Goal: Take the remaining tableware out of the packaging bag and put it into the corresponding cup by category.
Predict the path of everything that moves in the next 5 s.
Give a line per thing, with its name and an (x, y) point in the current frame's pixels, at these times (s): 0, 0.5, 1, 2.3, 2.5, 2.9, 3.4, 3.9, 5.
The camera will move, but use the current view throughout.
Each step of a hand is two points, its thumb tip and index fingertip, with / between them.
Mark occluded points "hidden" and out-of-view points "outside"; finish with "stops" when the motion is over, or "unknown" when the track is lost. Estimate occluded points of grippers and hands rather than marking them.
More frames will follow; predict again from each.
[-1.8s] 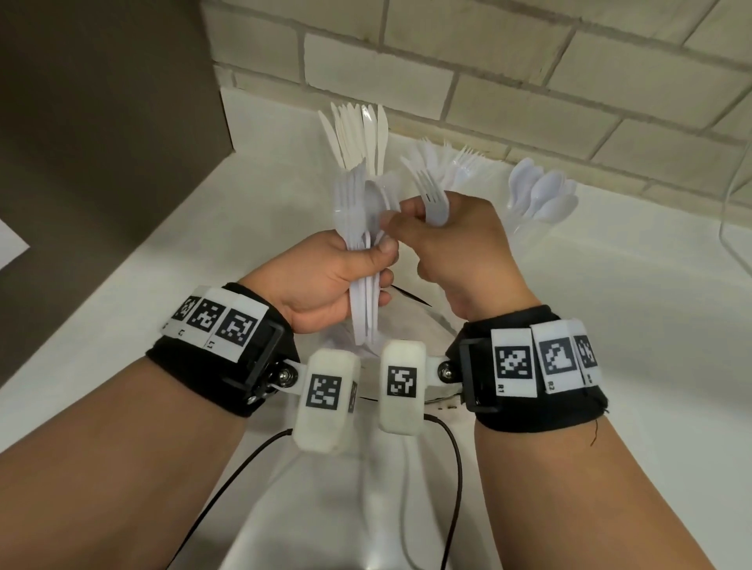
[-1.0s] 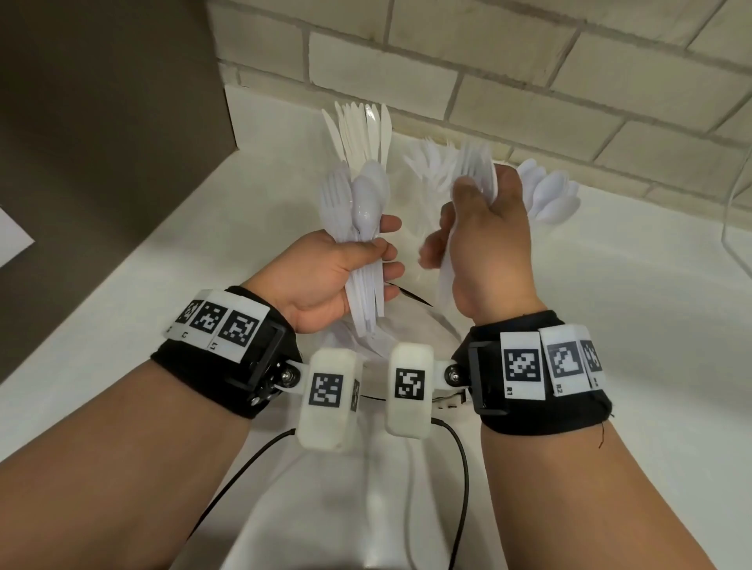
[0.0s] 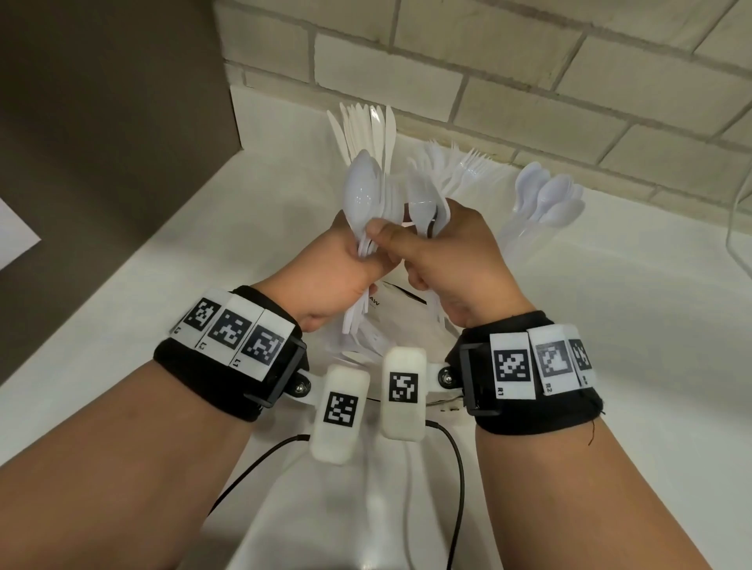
first bunch of white plastic forks: (428, 223) (430, 217) (452, 214) (485, 187) (467, 189) (481, 183) (593, 126) (509, 106) hidden
bunch of white plastic spoons: (364, 237) (366, 245) (372, 250) (380, 261) (381, 268) (381, 270) (366, 262) (350, 230) (379, 234)
left hand: (408, 244)/(411, 221) (401, 271)/(416, 248) (406, 247)/(417, 253) (409, 259)/(428, 279) (415, 270)/(432, 287) (409, 281)/(427, 291) (398, 256)/(405, 275) (381, 201)/(388, 221) (411, 216)/(422, 234)
right hand: (372, 225)/(386, 220) (389, 217)/(392, 213) (410, 202)/(419, 192) (426, 165)/(416, 188) (401, 197)/(416, 206) (430, 175)/(435, 191) (557, 102)/(547, 109) (476, 95)/(491, 78) (451, 145)/(459, 117)

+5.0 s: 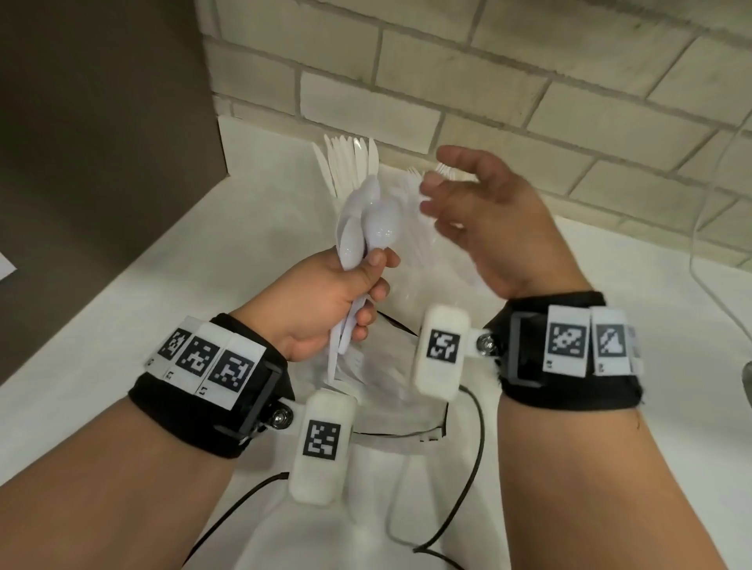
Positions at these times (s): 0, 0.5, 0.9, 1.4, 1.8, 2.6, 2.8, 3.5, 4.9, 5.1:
bunch of white plastic spoons: (358, 264) (376, 286) (384, 291) (390, 301) (393, 295) (392, 305) (400, 291) (474, 261) hidden hidden
left hand: (389, 247)/(400, 264) (405, 275)/(422, 303) (400, 295)/(421, 320) (421, 318)/(423, 344) (411, 277)/(415, 317) (419, 275)/(419, 302) (414, 324)/(417, 309) (372, 328)/(375, 302) (351, 400)/(361, 321) (350, 424)/(356, 329)
right hand: (426, 181)/(434, 155) (412, 234)/(396, 212) (425, 269)/(406, 212) (382, 261)/(375, 230) (416, 249)/(409, 224) (395, 260)/(411, 231) (403, 251)/(420, 224) (513, 240)/(515, 208) (399, 320)/(383, 315) (387, 409)/(394, 358)

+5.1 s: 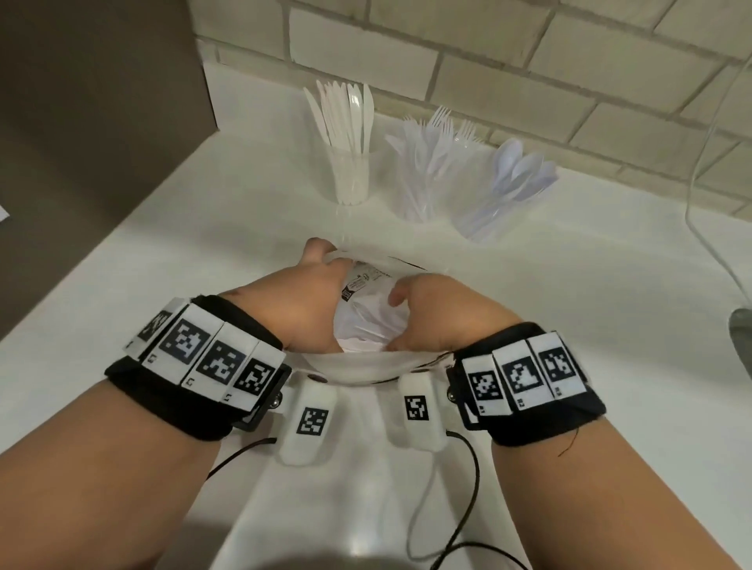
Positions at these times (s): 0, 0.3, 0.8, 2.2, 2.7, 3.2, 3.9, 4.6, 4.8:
clear plastic packaging bag: (374, 315) (375, 323) (374, 315) (361, 317) (356, 316) (382, 314) stops
large bunch of mixed plastic cutlery: (369, 323) (369, 332) (372, 327) (384, 301) (394, 287) (465, 198) (420, 143) (358, 168) (305, 174)
left hand: (353, 364)/(356, 278) (354, 369)/(359, 275) (355, 353)/(351, 258) (307, 268)/(333, 237) (292, 260)/(304, 269) (366, 210)/(354, 191) (353, 182)/(413, 203) (409, 203)/(420, 206) (361, 171)/(354, 187)
right hand: (388, 351)/(394, 306) (367, 350)/(382, 299) (377, 347)/(396, 332) (387, 324)/(411, 323) (379, 311)/(404, 309) (423, 185)/(429, 180) (347, 183)/(365, 188) (329, 285)/(333, 236) (368, 215)/(385, 197)

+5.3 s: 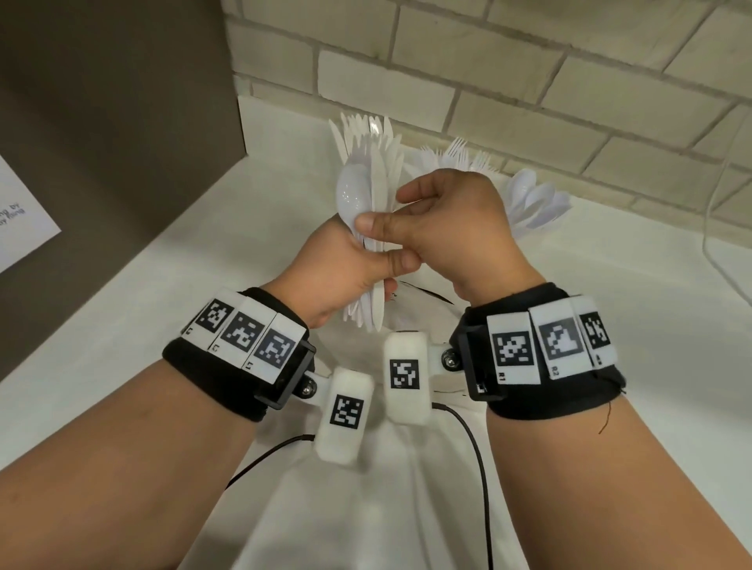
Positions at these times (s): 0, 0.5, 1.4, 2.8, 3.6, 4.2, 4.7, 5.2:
large bunch of mixed plastic cutlery: (369, 229) (373, 234) (359, 240) (370, 220) (284, 207) (293, 195) (347, 228) (361, 242)
bunch of cream plastic knives: hidden hidden (435, 182) (432, 211) (400, 85) hidden hidden hidden
left hand: (422, 254)/(418, 235) (412, 242)/(418, 238) (387, 221)/(401, 242) (376, 241)/(355, 217) (312, 200)/(318, 211) (325, 180)/(330, 193) (373, 220)/(385, 247) (388, 247)/(403, 253)
right hand: (353, 213)/(392, 195) (373, 213)/(396, 215) (389, 182)/(403, 199) (386, 177)/(396, 177) (392, 100)/(384, 81) (365, 82)/(360, 62) (400, 115)/(394, 148) (387, 153)/(385, 170)

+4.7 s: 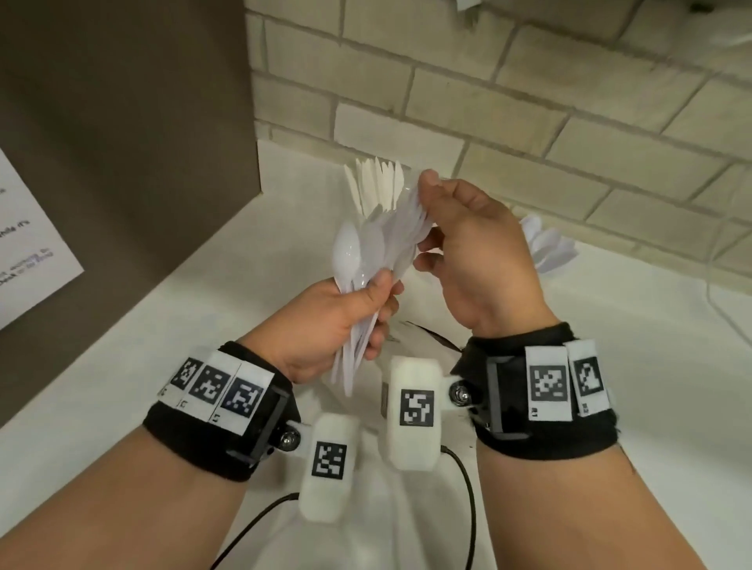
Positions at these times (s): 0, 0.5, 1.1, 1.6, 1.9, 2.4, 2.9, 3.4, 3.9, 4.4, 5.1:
large bunch of mixed plastic cutlery: (367, 280) (379, 293) (373, 307) (361, 310) (367, 316) (371, 318) (368, 317) (388, 272) (386, 275) (392, 286) (401, 303)
second bunch of white plastic forks: hidden hidden (420, 249) (514, 238) (473, 276) (459, 265) (475, 264) (500, 172) hidden hidden hidden
left hand: (392, 273)/(402, 297) (405, 299)/(420, 304) (399, 293)/(420, 312) (385, 295)/(408, 314) (398, 296)/(433, 325) (401, 299)/(431, 318) (395, 282)/(424, 322) (426, 260)/(409, 283) (415, 261)/(419, 278) (417, 270)/(450, 286) (430, 280)/(438, 315)
right hand: (421, 177)/(414, 208) (408, 212)/(405, 226) (408, 214)/(406, 225) (477, 187)/(491, 202) (422, 273)/(418, 254) (423, 250)/(420, 252) (454, 238)/(441, 251) (503, 150)/(503, 146) (450, 187)/(476, 174) (428, 206)/(424, 216) (430, 218)/(415, 237)

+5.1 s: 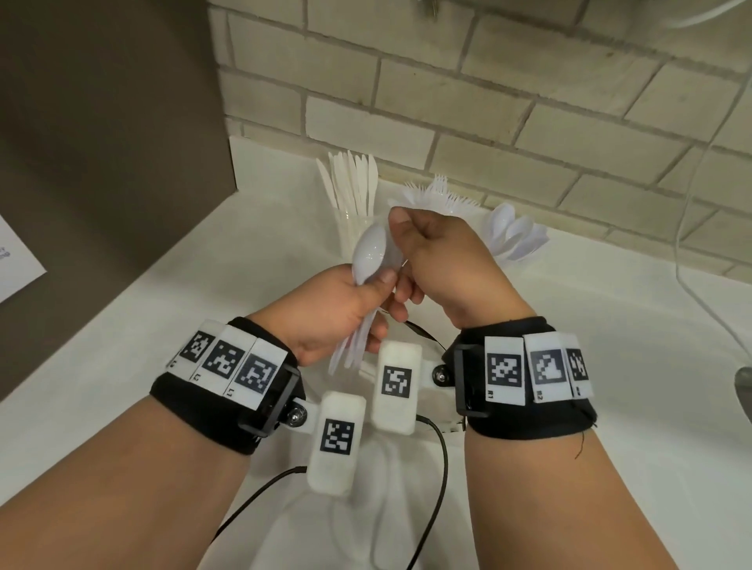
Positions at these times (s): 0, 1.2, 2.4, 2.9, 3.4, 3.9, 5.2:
clear plastic packaging bag: (388, 370) (388, 370) (414, 373) (405, 371) (380, 382) (387, 378) (360, 378)
large bunch of mixed plastic cutlery: (368, 291) (374, 295) (510, 226) hidden hidden hidden hidden
small bunch of mixed plastic cutlery: (389, 372) (389, 372) (389, 372) (389, 372) (389, 372) (384, 389) (392, 312)
left hand: (397, 268)/(405, 301) (397, 264)/(409, 284) (388, 359)/(411, 333) (371, 352)/(386, 349) (364, 419)/(375, 346) (354, 376)/(372, 322) (421, 290)/(418, 280)
right hand: (393, 206)/(380, 225) (388, 226)/(389, 226) (546, 176)/(543, 151) (503, 207)/(509, 193) (393, 403)/(406, 354) (391, 411)/(401, 389) (367, 304)/(358, 295)

